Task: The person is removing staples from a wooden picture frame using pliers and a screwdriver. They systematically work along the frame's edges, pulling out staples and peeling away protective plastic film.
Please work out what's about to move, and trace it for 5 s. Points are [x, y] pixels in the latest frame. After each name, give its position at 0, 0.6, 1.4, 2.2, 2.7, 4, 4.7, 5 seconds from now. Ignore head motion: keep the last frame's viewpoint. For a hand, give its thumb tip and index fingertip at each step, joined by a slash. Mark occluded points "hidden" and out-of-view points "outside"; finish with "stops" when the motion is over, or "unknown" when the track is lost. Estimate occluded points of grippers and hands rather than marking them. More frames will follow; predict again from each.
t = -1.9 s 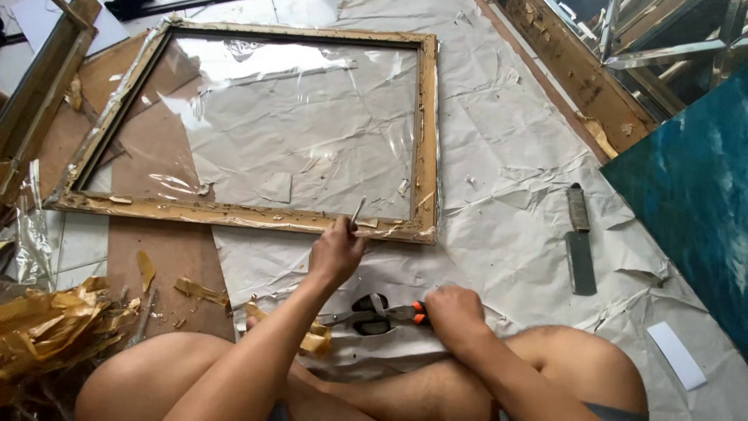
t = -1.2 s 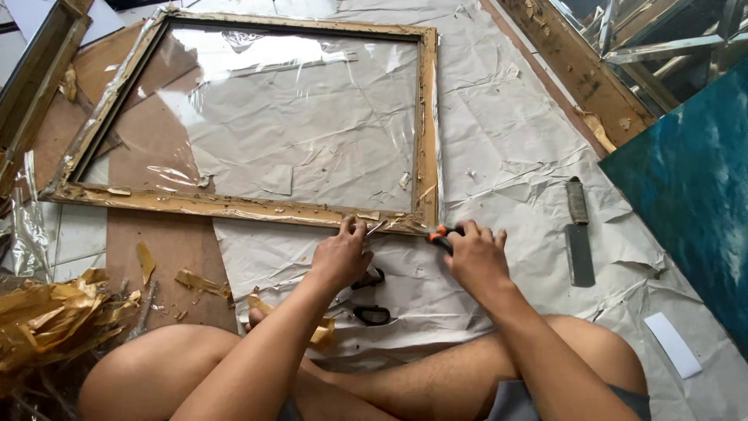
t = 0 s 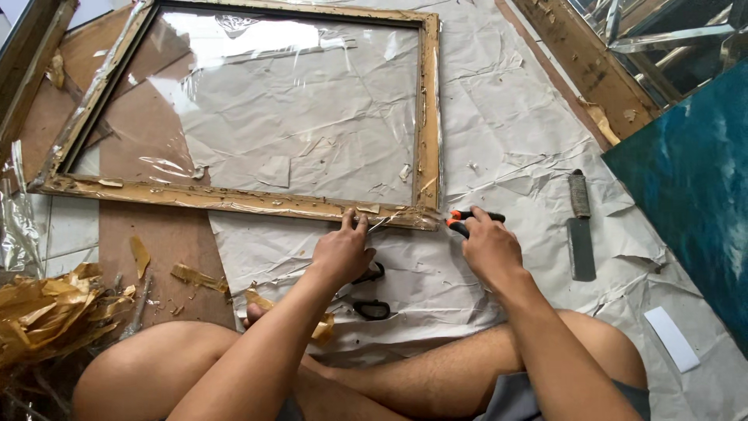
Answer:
pliers with black and orange handles: [458, 219] [448, 223] [455, 213] [476, 208] [462, 220] [497, 218] stops
screwdriver with red and black handle: [373, 229] [372, 230] [373, 229] [373, 228] [375, 228] [455, 243] [459, 235] [464, 236]
left hand: [372, 253]/[363, 217] [372, 253]/[363, 219] [372, 253]/[364, 217] [372, 254]/[364, 217] [375, 254]/[367, 218] [366, 248]/[369, 206] [364, 226]/[360, 201] [368, 224]/[359, 203]
right hand: [468, 241]/[469, 234] [463, 232]/[464, 236] [453, 225]/[464, 221] [480, 196]/[483, 222] [457, 222]/[476, 237] [467, 249]/[456, 239] [471, 239]/[466, 236] [477, 244]/[470, 234]

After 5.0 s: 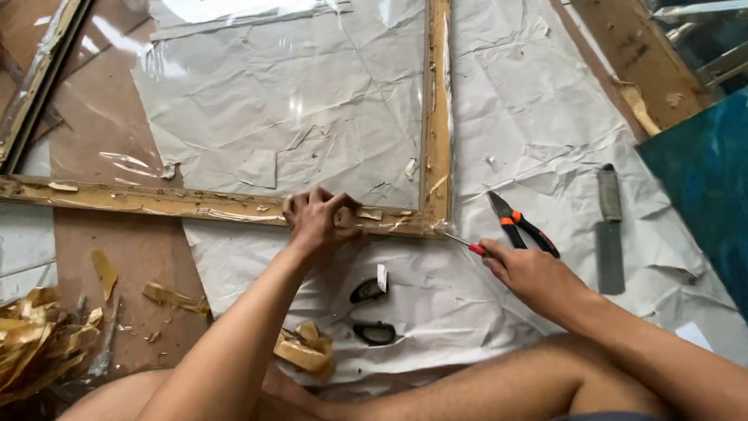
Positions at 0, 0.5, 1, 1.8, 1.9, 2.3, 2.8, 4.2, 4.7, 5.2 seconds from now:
screwdriver with red and black handle: [476, 248] [462, 252] [465, 254] [428, 270] [433, 270] [414, 270] [412, 258] [431, 254] [407, 251] [423, 255]
wooden picture frame with plastic film: [240, 94] [244, 94] [228, 94] [199, 96] [195, 96] [179, 106] [170, 115] [218, 92] [205, 98] [196, 103]
left hand: [365, 231]/[354, 206] [365, 231]/[353, 206] [368, 230]/[352, 205] [401, 252]/[392, 209] [395, 248]/[394, 209] [389, 240]/[394, 210] [389, 243]/[392, 213] [389, 231]/[375, 203] [377, 231]/[371, 200] [380, 230]/[372, 202]
right hand: [492, 259]/[483, 244] [466, 258]/[468, 258] [474, 264]/[474, 259] [427, 279]/[428, 261] [433, 278]/[434, 260] [407, 277]/[423, 260] [405, 258]/[412, 249] [435, 247]/[419, 261] [401, 244]/[401, 252] [416, 270]/[422, 259]

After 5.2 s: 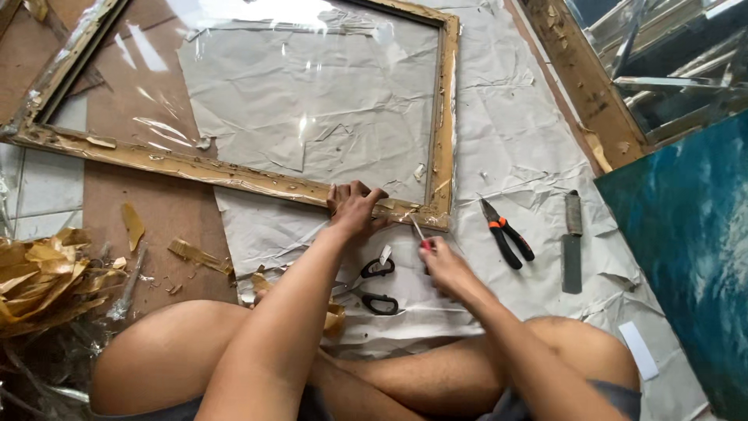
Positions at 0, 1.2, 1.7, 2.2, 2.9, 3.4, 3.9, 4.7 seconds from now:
pliers with black and orange handles: [499, 227] [499, 227] [499, 227] [499, 227] [499, 227] [499, 227] [488, 213] [456, 223]
screwdriver with red and black handle: [425, 244] [426, 220] [423, 239] [417, 227] [415, 230] [416, 241] [360, 222] [373, 222]
wooden picture frame with plastic film: [263, 85] [278, 83] [287, 87] [288, 79] [296, 82] [310, 83] [319, 84] [299, 79]
left hand: [388, 221]/[383, 197] [387, 224]/[380, 199] [386, 223]/[381, 196] [385, 226]/[380, 195] [387, 225]/[381, 196] [370, 227]/[367, 177] [381, 215]/[380, 239] [370, 240]/[362, 211]
right hand: [419, 255]/[423, 250] [434, 232]/[437, 234] [424, 232]/[415, 239] [423, 232]/[415, 225] [417, 229]/[411, 225] [416, 231]/[414, 247] [488, 233]/[487, 228] [460, 244]/[476, 242]

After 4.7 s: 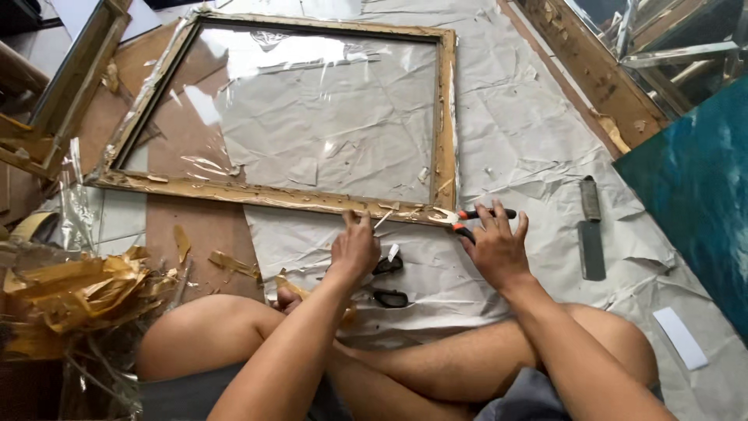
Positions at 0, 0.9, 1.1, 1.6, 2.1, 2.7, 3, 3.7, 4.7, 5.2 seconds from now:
pliers with black and orange handles: [462, 221] [443, 219] [432, 221] [426, 222] [412, 224] [407, 223] [409, 232] [423, 277] [422, 279] [435, 236]
screwdriver with red and black handle: [378, 226] [377, 233] [376, 235] [378, 234] [379, 235] [378, 237] [377, 238] [391, 243] [383, 225] [377, 234]
left hand: [375, 242]/[368, 217] [365, 249]/[360, 220] [365, 251]/[360, 219] [364, 253]/[361, 219] [365, 253]/[361, 220] [365, 254]/[361, 221] [361, 254]/[357, 220] [388, 256]/[384, 255] [386, 236]/[379, 230] [373, 254]/[366, 217]
right hand: [461, 239]/[477, 236] [437, 228]/[448, 230] [433, 238]/[443, 229] [428, 209]/[430, 233] [412, 235]/[424, 234] [411, 233]/[422, 231] [411, 221]/[408, 237] [434, 219]/[440, 212] [420, 280]/[435, 272] [440, 244]/[451, 266]

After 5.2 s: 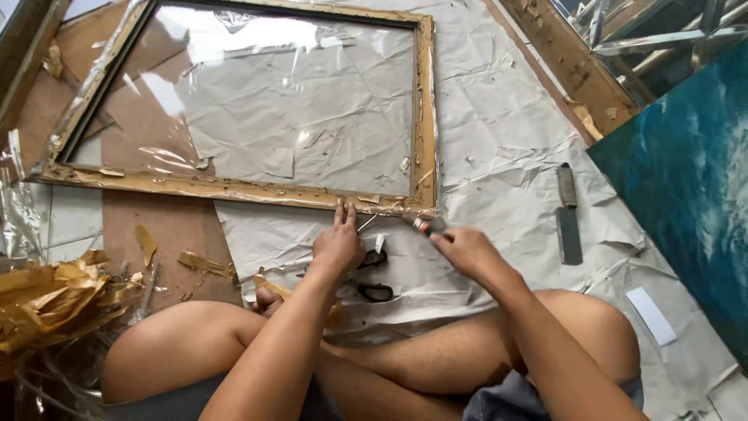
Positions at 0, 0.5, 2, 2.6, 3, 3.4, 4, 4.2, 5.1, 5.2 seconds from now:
pliers with black and orange handles: [424, 227] [436, 223] [434, 224] [452, 202] [452, 210] [448, 219] [409, 289] stops
screwdriver with red and black handle: [363, 227] [364, 226] [365, 230] [364, 231] [366, 230] [366, 230] [339, 198] [301, 190] [372, 208] [369, 205]
wooden picture frame with plastic film: [263, 96] [251, 102] [261, 94] [258, 96] [263, 94] [267, 95] [273, 94] [276, 93] [300, 111] [297, 112]
left hand: [360, 247]/[351, 209] [360, 244]/[350, 208] [361, 246]/[355, 219] [363, 248]/[353, 223] [365, 246]/[354, 222] [366, 248]/[354, 224] [346, 220]/[340, 195] [321, 213]/[300, 181] [363, 217]/[364, 192] [358, 216]/[364, 192]
right hand: [430, 235]/[441, 257] [440, 240]/[450, 239] [439, 216]/[425, 231] [453, 217]/[458, 208] [454, 223]/[459, 218] [439, 222]/[448, 235] [419, 233]/[417, 238] [429, 217]/[428, 224] [401, 220]/[420, 183] [395, 239]/[396, 217]

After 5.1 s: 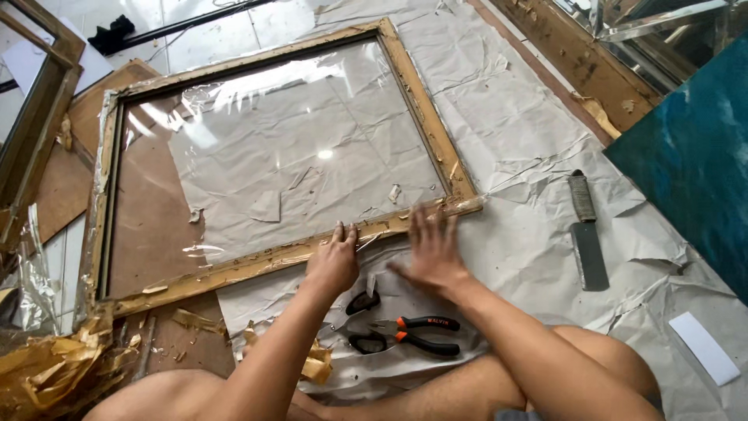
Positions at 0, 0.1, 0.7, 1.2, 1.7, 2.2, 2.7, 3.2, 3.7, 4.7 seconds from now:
screwdriver with red and black handle: [362, 246] [359, 243] [416, 216] [426, 242] [399, 239] [408, 235] [408, 249] [399, 235] [414, 240] [403, 236]
wooden picture frame with plastic film: [267, 161] [268, 161] [262, 159] [237, 169] [223, 175] [220, 175] [221, 178] [225, 173] [223, 176] [235, 167]
left hand: [352, 257]/[354, 229] [347, 256]/[354, 228] [405, 215]/[407, 216] [383, 260]/[371, 219] [379, 248]/[372, 218] [381, 245]/[374, 220] [381, 247]/[373, 220] [376, 250]/[371, 216] [379, 244]/[371, 216] [382, 249]/[375, 220]
right hand: [389, 259]/[408, 215] [382, 282]/[384, 255] [407, 250]/[417, 226] [436, 267]/[428, 238] [382, 270]/[400, 235] [398, 265]/[406, 233] [399, 261]/[414, 239] [405, 221]/[395, 233] [402, 244]/[421, 227] [396, 241]/[406, 228]

